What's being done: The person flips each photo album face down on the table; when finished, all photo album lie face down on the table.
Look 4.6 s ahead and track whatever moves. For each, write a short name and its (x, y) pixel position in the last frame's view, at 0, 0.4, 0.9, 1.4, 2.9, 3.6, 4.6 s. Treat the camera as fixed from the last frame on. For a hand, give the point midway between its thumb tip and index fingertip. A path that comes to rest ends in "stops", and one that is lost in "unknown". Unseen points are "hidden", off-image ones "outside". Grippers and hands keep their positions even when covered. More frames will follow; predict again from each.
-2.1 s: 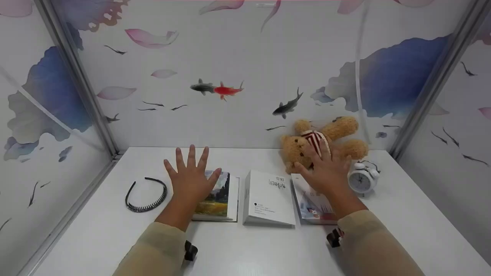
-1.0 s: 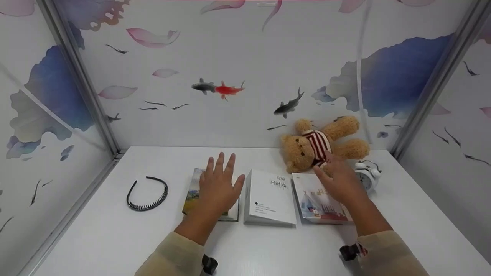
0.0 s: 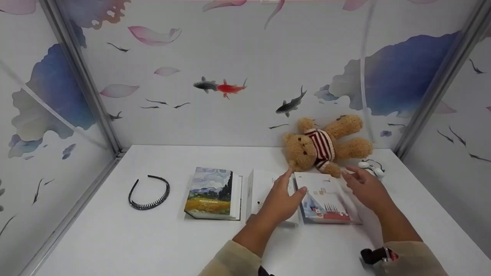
pastel illustrated photo album with blue spine: (324, 196) (324, 196) (325, 197) (325, 194) (323, 189) (329, 185) (334, 192)
left hand: (301, 176) (312, 181) (313, 191) (312, 194) (326, 180) (325, 175) (337, 191)
right hand: (345, 169) (344, 175) (341, 181) (336, 193) (324, 171) (334, 164) (347, 171)

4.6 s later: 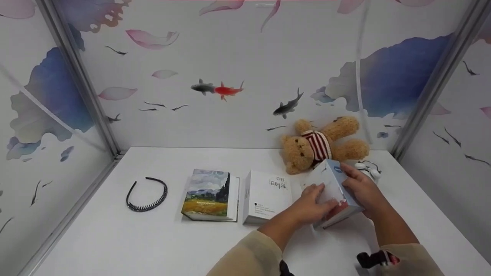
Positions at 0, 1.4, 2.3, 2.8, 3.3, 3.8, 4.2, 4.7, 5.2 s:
pastel illustrated photo album with blue spine: (330, 193) (322, 202) stops
white photo album with black lettering: (269, 198) (269, 198) (269, 198) (269, 198) (270, 198) (265, 197) (264, 196) (262, 194) (255, 190)
left hand: (333, 192) (325, 208) (263, 175) (246, 178) (255, 189) (252, 190) (251, 186) (251, 180) (250, 176)
right hand: (343, 173) (337, 192) (291, 176) (278, 173) (279, 180) (273, 187) (269, 187) (266, 183) (262, 177)

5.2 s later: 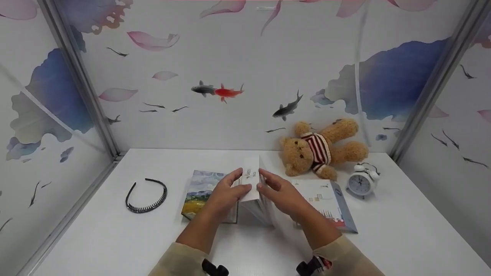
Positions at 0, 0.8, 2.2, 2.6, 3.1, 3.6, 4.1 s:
left hand: (250, 177) (256, 173) (263, 195) (262, 198) (263, 203) (265, 204) (251, 187)
right hand: (262, 178) (268, 172) (277, 175) (279, 180) (281, 185) (284, 185) (271, 174)

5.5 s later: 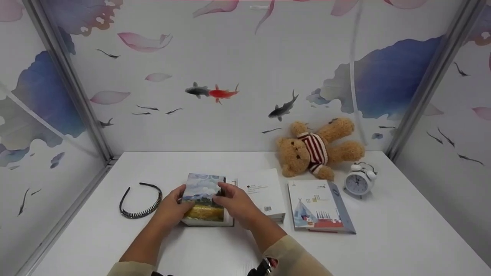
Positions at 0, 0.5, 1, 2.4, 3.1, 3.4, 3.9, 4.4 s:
photo album with landscape painting cover: (205, 199) (205, 196) (208, 194) (215, 190) (210, 194) (208, 194) (206, 197) (205, 199)
left hand: (195, 193) (195, 188) (198, 180) (212, 190) (210, 196) (209, 197) (209, 199) (208, 201)
right hand: (220, 190) (216, 192) (211, 187) (228, 176) (229, 187) (229, 187) (226, 189) (225, 189)

